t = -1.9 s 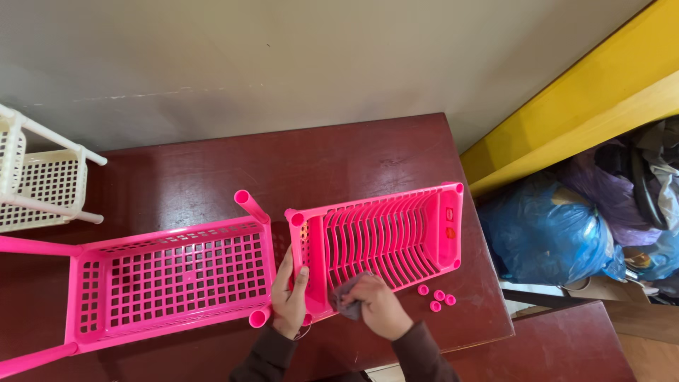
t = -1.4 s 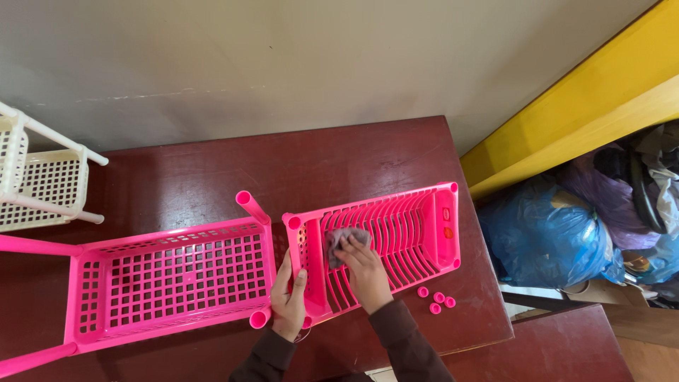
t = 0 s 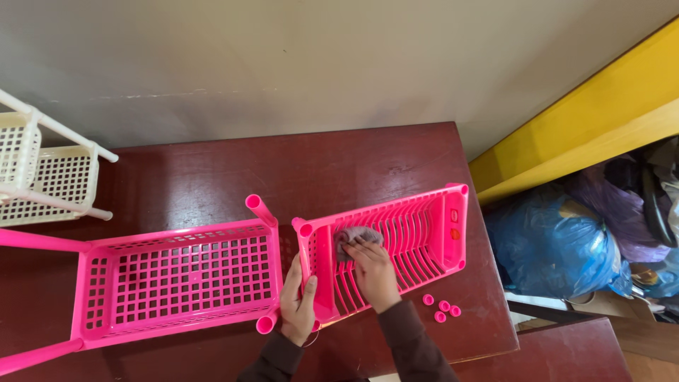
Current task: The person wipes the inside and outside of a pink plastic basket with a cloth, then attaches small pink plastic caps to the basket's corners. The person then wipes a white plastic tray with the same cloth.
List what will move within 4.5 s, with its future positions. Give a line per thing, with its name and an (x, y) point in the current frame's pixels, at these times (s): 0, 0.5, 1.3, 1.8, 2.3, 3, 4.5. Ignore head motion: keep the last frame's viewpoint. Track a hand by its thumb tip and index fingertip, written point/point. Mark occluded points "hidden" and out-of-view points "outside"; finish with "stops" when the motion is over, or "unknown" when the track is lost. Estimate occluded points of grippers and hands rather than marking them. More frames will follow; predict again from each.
grey-purple cloth: (355, 240) (387, 215) (401, 211) (426, 223) (425, 227) (319, 248) (322, 288)
right hand: (359, 260)/(348, 247) (400, 239)/(393, 225) (410, 230)/(404, 215) (439, 234)/(434, 221) (427, 245)/(426, 231) (321, 273)/(321, 255) (327, 298)/(330, 294)

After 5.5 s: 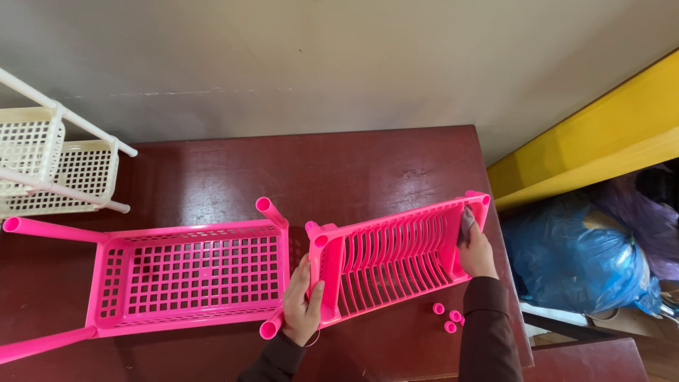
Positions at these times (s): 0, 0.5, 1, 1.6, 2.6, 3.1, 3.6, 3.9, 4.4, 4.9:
pink slotted dish rack basket: (397, 261) (395, 261) (389, 256) (384, 240) (212, 278) (182, 272) (183, 264) (209, 268) (233, 270) (235, 270)
grey-purple cloth: (467, 224) (459, 256) (497, 251) (441, 255) (439, 262) stops
pink lattice basket with posts: (193, 277) (193, 277) (193, 277) (193, 277) (193, 277) (193, 277) (193, 277) (206, 284) (234, 279) (252, 273)
left hand: (321, 281)/(310, 258) (316, 279)/(306, 255) (315, 280)/(302, 258) (263, 284)/(256, 251) (13, 366)/(44, 303) (5, 361)/(8, 312) (12, 345)/(19, 295) (53, 347)/(52, 297) (76, 347)/(82, 298) (77, 343)/(92, 299)
right hand: (463, 238)/(468, 217) (459, 259)/(462, 252) (504, 258)/(515, 246) (444, 254)/(441, 243) (387, 283)/(379, 256) (357, 293)/(343, 280) (352, 290)/(338, 270) (373, 288)/(361, 264) (395, 292)/(388, 270) (393, 297)/(387, 275)

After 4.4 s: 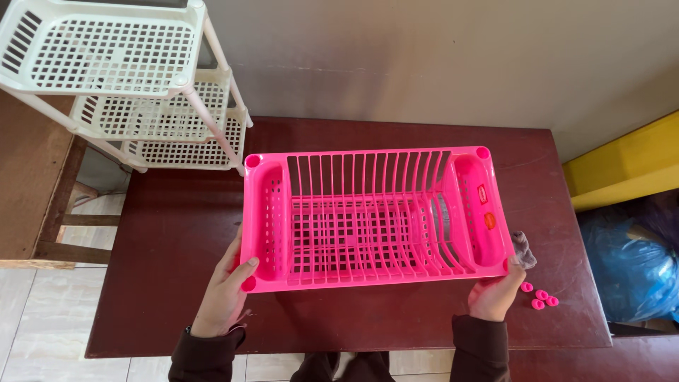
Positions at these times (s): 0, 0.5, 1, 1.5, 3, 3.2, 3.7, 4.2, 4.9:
pink slotted dish rack basket: (373, 220) (369, 223) (368, 225) (364, 228) (362, 222) (362, 222) (364, 224) (360, 225) (365, 230)
left hand: (255, 260)/(252, 225) (249, 260)/(251, 230) (256, 274)/(258, 242) (253, 274)/(257, 243) (428, 284)/(412, 268) (431, 282)/(413, 266) (432, 285)/(414, 271) (431, 301)/(416, 266) (227, 174)/(246, 164)
right hand: (514, 259)/(503, 242) (507, 267)/(498, 248) (504, 270)/(490, 252) (494, 272)/(480, 247) (468, 183)/(465, 164) (466, 185)/(462, 166) (477, 166)/(457, 165) (482, 164)/(472, 159) (379, 227)/(398, 180)

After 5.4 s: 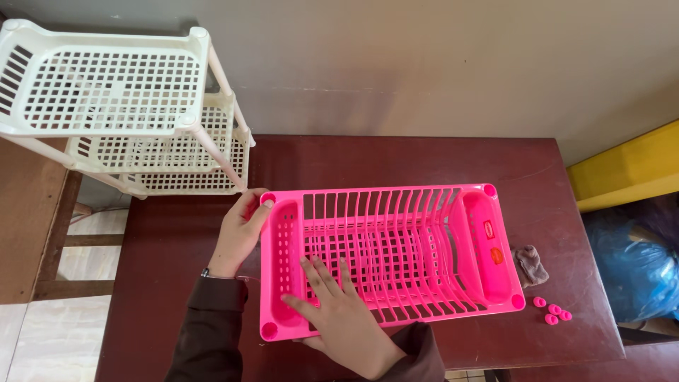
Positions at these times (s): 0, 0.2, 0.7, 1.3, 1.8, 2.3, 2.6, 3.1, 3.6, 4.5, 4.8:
left hand: (269, 204)/(272, 198) (269, 205)/(271, 193) (265, 199)/(263, 193) (270, 196)/(273, 207) (288, 247)/(267, 205) (313, 271)/(284, 231) (311, 273)/(287, 235) (301, 271)/(287, 237) (290, 268)/(268, 220) (263, 196)/(256, 179) (350, 305)/(338, 254)
right hand: (295, 344)/(284, 293) (300, 344)/(288, 302) (296, 341)/(297, 272) (295, 343)/(298, 269) (504, 246)/(531, 218) (518, 243)/(526, 224) (522, 229)/(513, 211) (497, 194)/(485, 198) (500, 196)/(489, 202) (498, 198)/(488, 206) (511, 201)/(494, 204)

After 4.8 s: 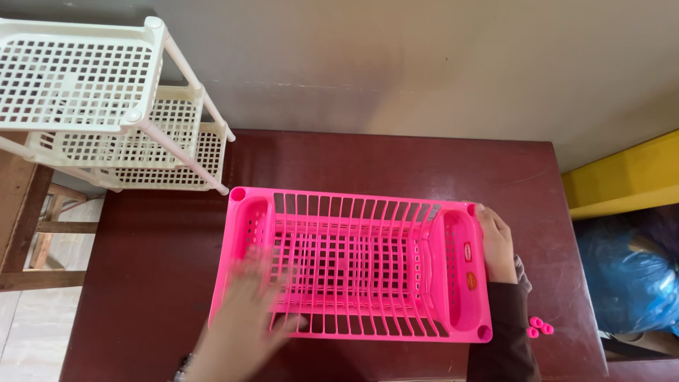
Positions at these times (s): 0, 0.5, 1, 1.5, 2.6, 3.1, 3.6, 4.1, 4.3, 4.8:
small pink cap: (522, 316) (522, 316) (522, 316) (522, 316) (521, 331) (518, 338) (515, 346) (527, 378) (407, 322) (348, 305)
small pink cap: (536, 322) (536, 322) (536, 322) (536, 322) (522, 333) (515, 333) (508, 333) (532, 304) (486, 292) (438, 290)
small pink cap: (546, 329) (546, 329) (546, 329) (546, 329) (531, 335) (519, 340) (508, 344) (539, 310) (488, 311) (442, 307)
small pink cap: (533, 332) (533, 332) (533, 332) (533, 332) (533, 332) (517, 344) (501, 342) hidden hidden hidden
left hand: (298, 319)/(288, 265) (428, 365)/(440, 329) outside/(525, 379) (489, 352)/(507, 339) (505, 346)/(514, 335) (499, 341)/(513, 331) (503, 350)/(511, 343) outside/(527, 378) (399, 330)/(404, 312) (337, 312)/(348, 295)
right hand: (481, 207)/(465, 208) (485, 295)/(496, 263) (546, 346)/(552, 329) (521, 346)/(537, 330) (509, 344)/(520, 323) (506, 349)/(515, 332) (496, 348)/(499, 335) (532, 317)/(537, 301) (484, 324)/(484, 304) (371, 308)/(361, 292)

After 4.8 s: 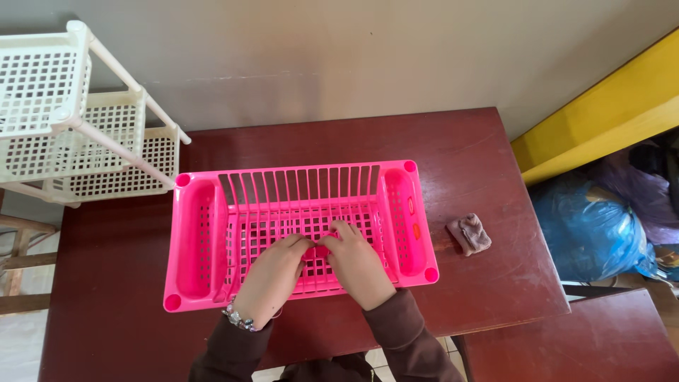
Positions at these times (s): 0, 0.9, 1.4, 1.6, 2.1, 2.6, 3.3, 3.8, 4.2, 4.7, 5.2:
small pink cap: (309, 253) (187, 315) (161, 307) (160, 307) (159, 310) (153, 314) (158, 314) (151, 313) (152, 314) (162, 310) (173, 305)
small pink cap: (390, 230) (322, 241) (322, 241) (322, 241) (322, 241) (322, 241) (322, 241) (322, 241) (322, 241) (338, 242) (356, 242)
small pink cap: (394, 245) (341, 250) stops
left hand: (301, 262)/(309, 245) (189, 317)/(190, 299) (158, 305)/(161, 292) (159, 305)/(164, 293) (162, 305)/(170, 304) (159, 307)/(165, 278) (167, 305)/(182, 280) (155, 305)/(169, 258) (160, 305)/(162, 255) (216, 308)/(208, 278) (338, 301)/(337, 276)
right hand: (333, 255)/(322, 242) (191, 315)/(186, 307) (162, 301)/(166, 296) (159, 302)/(166, 298) (154, 308)/(162, 304) (146, 311)/(156, 300) (158, 313)/(164, 307) (152, 312)/(161, 299) (158, 311)/(163, 304) (315, 244)/(312, 224) (351, 248)/(352, 232)

